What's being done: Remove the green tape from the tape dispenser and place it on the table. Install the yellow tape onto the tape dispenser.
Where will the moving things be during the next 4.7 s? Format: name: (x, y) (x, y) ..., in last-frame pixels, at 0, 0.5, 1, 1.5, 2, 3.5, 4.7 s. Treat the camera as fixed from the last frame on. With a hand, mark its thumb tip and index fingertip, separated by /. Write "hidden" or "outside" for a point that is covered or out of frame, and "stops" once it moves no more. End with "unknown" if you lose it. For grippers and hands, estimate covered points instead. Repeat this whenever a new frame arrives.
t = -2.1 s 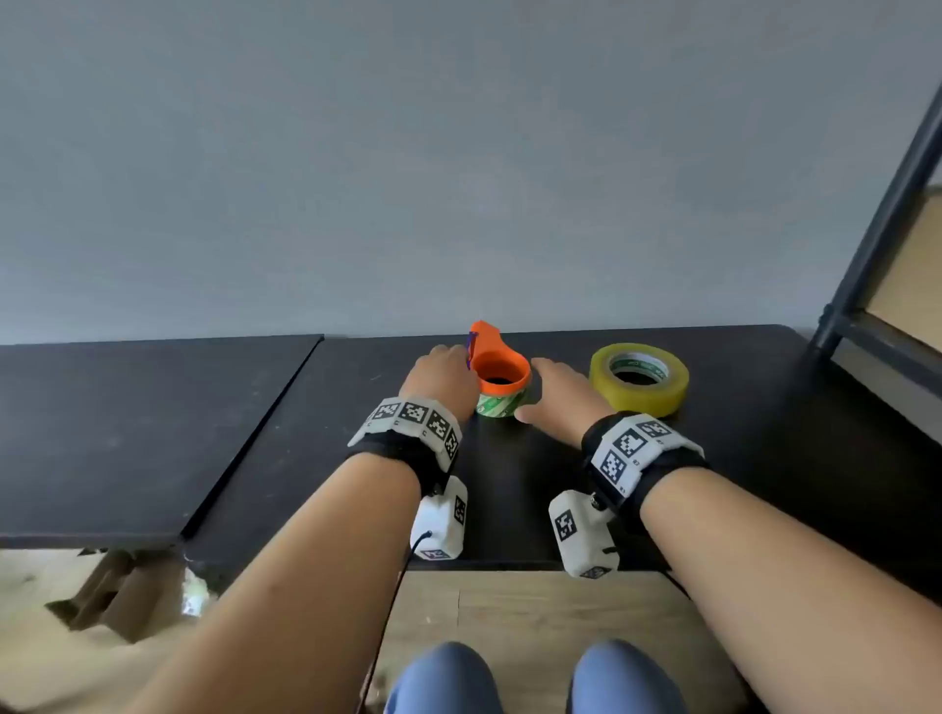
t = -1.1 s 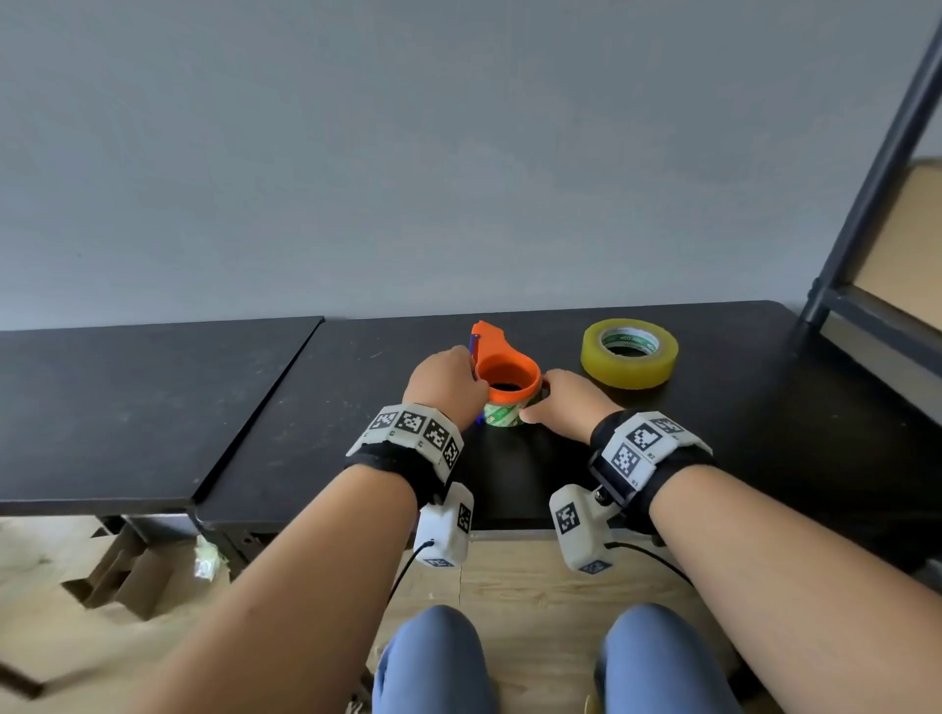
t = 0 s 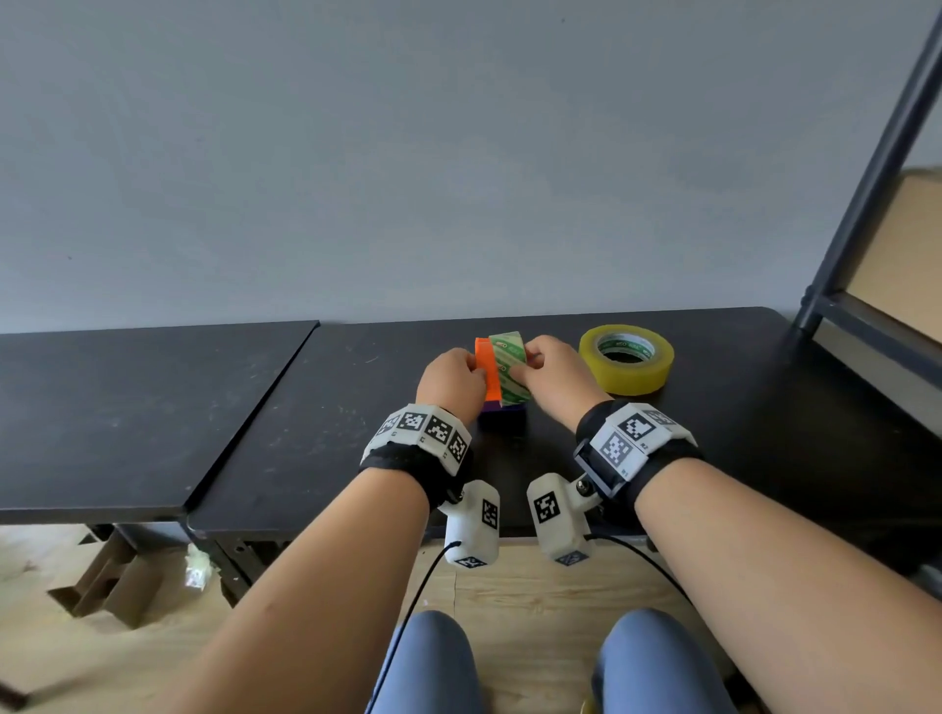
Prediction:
orange and blue tape dispenser: (487, 372) (490, 376) (489, 373) (489, 373) (489, 373) (478, 375) (518, 358)
green patterned tape roll: (511, 367) (527, 352) (653, 336) (746, 393) (769, 400) stops
left hand: (475, 367)/(477, 372) (464, 366)/(456, 348) (585, 361)/(584, 331) (669, 386)/(673, 367) (585, 361)/(587, 332) (484, 397)/(458, 358) (501, 370)/(515, 341)
right hand: (517, 363)/(520, 355) (540, 356)/(540, 343) (679, 361)/(664, 341) (770, 408)/(756, 392) (678, 365)/(660, 339) (519, 366)/(508, 354) (622, 386)/(612, 376)

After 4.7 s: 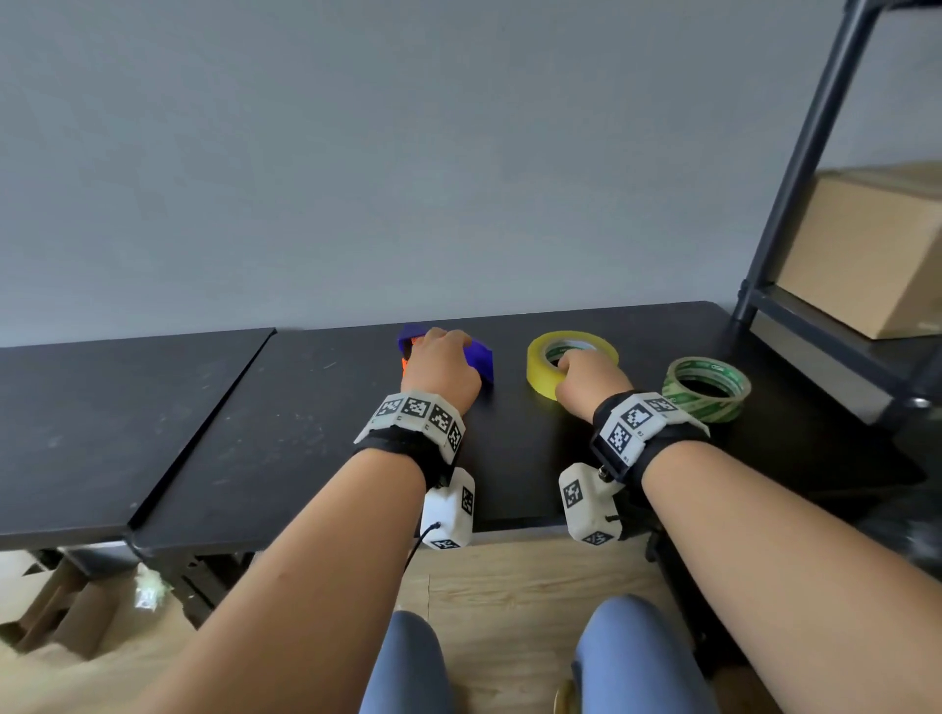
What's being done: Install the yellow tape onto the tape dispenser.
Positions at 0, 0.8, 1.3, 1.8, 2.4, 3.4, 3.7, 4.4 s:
orange and blue tape dispenser: (468, 358) (426, 379) (426, 379) (426, 379) (426, 379) (442, 308) (465, 285) (471, 267)
yellow tape roll: (571, 362) (497, 341) (432, 341) (430, 370) (428, 383) (445, 348) (470, 333) (480, 311)
left hand: (453, 370)/(467, 342) (482, 332)/(461, 335) (407, 335)/(402, 352) (402, 365)/(403, 381) (386, 382)/(392, 388) (433, 334)/(445, 349) (476, 322)/(480, 326) (479, 305)/(480, 311)
right hand: (571, 381)/(562, 372) (508, 373)/(501, 349) (453, 339)/(464, 354) (447, 362)/(459, 376) (443, 370)/(438, 364) (447, 373)/(447, 348) (483, 326)/(476, 334) (491, 303)/(487, 307)

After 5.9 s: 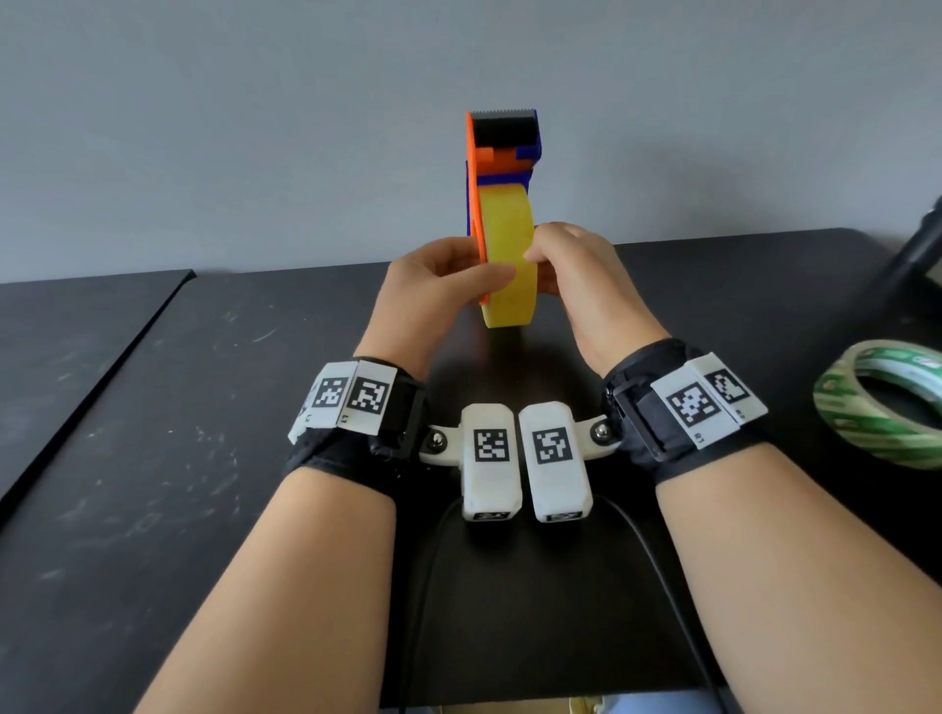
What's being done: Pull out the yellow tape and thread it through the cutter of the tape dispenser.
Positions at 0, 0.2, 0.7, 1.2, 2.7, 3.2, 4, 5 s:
orange and blue tape dispenser: (500, 181) (498, 181) (491, 182) (489, 182) (490, 179) (476, 183) stops
left hand: (503, 266)/(499, 253) (502, 280)/(495, 252) (492, 255)/(495, 252) (494, 259)/(490, 248) (487, 277)/(487, 247) (484, 243)/(486, 249) (493, 297)/(483, 253) (480, 246)/(481, 242)
right hand: (521, 243)/(522, 258) (518, 243)/(518, 260) (513, 252)/(514, 271) (516, 258)/(506, 263) (514, 253)/(500, 261) (503, 250)/(490, 259) (502, 244)/(492, 258) (504, 255)/(486, 261)

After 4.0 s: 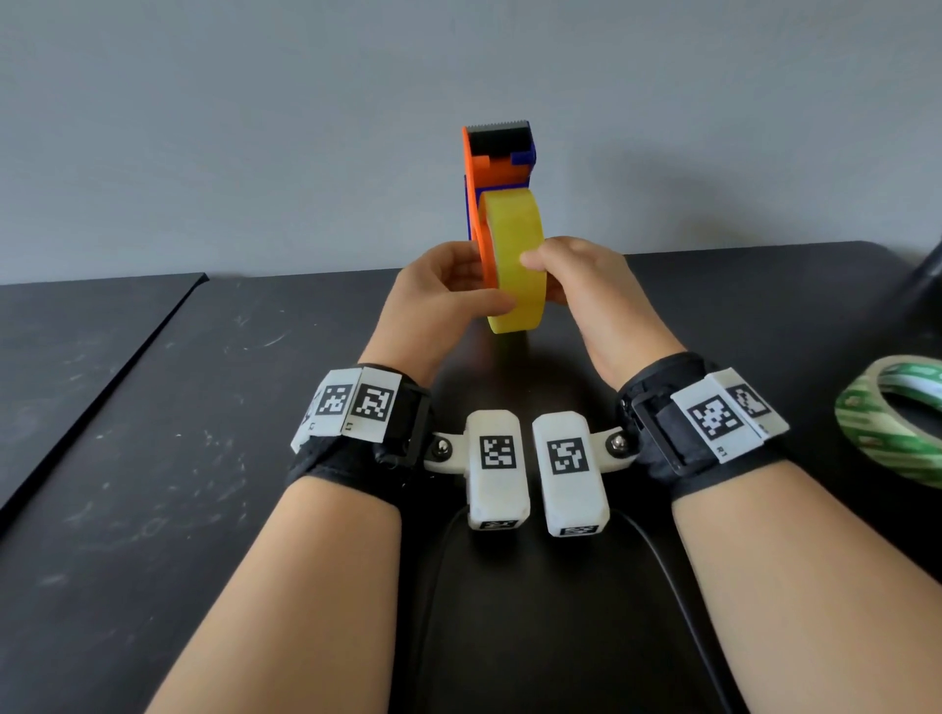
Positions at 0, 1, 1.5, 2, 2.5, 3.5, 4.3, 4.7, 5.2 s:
left hand: (507, 304)/(497, 260) (494, 253)/(495, 249) (492, 253)/(494, 249) (496, 282)/(490, 248) (487, 254)/(491, 249) (493, 291)/(489, 250) (489, 252)/(491, 249) (490, 249)/(489, 249) (491, 285)/(493, 251)

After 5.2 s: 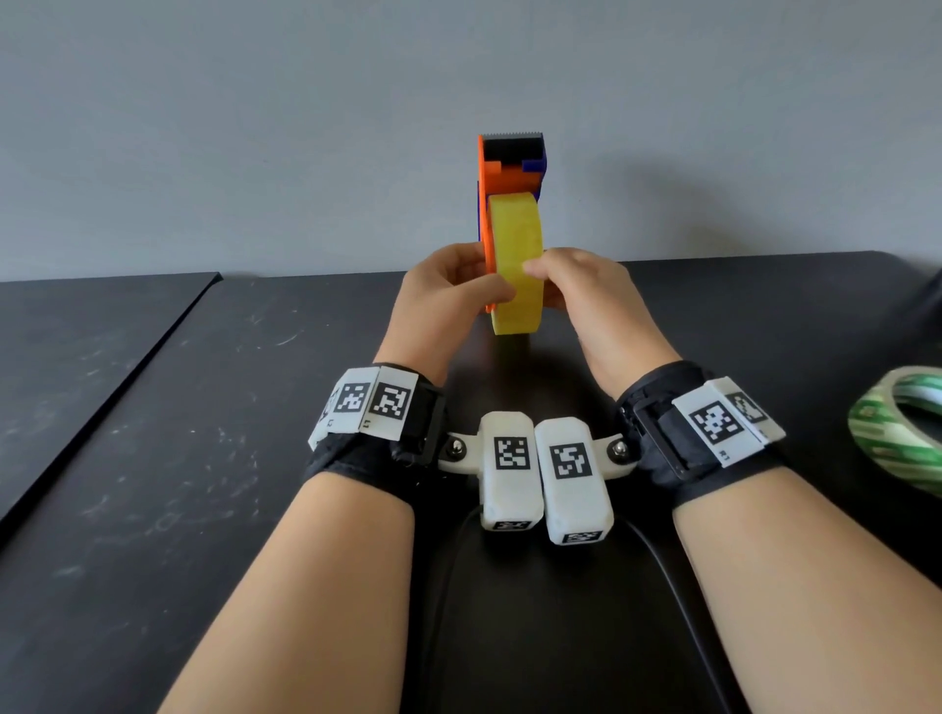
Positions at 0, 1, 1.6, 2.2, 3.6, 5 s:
orange and blue tape dispenser: (506, 193) (497, 195) (497, 193) (500, 193) (505, 194) (517, 280)
yellow tape roll: (517, 264) (513, 265) (516, 263) (507, 264) (512, 268) (513, 378)
left hand: (504, 289)/(506, 255) (503, 250)/(506, 257) (507, 269)/(504, 251) (484, 254)/(494, 248) (498, 259)/(503, 255) (496, 338)/(498, 358)
right hand: (525, 260)/(512, 272) (528, 274)/(509, 282) (526, 257)/(507, 263) (528, 285)/(499, 277) (539, 248)/(519, 258) (532, 363)/(521, 355)

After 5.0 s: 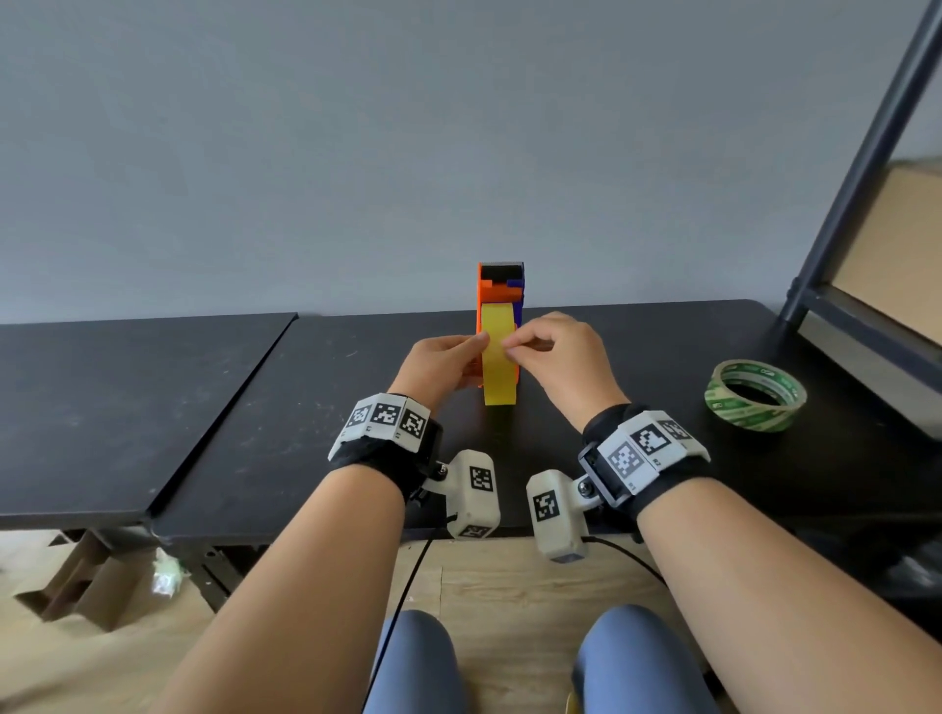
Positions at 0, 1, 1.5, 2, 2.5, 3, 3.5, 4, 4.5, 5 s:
orange and blue tape dispenser: (500, 303) (501, 303) (514, 308) (517, 316) (517, 319) (514, 321) (519, 321) (523, 323) stops
yellow tape roll: (499, 353) (505, 357) (508, 371) (496, 371) (501, 353) (502, 351) stops
left hand: (490, 330)/(491, 347) (499, 389)/(507, 357) (533, 370)/(523, 363) (504, 362)/(512, 357) (521, 371)/(488, 322) (516, 369)/(488, 321) (505, 370)/(491, 331) (515, 375)/(494, 337) (508, 372)/(496, 335) (506, 371)/(491, 333)
right hand: (508, 344)/(503, 341) (518, 323)/(510, 323) (534, 306)/(526, 311) (541, 302)/(524, 314) (538, 300)/(529, 311) (516, 309)/(519, 306) (551, 305)/(538, 317) (552, 306)/(564, 320) (563, 300)/(554, 304) (580, 288)/(571, 287)

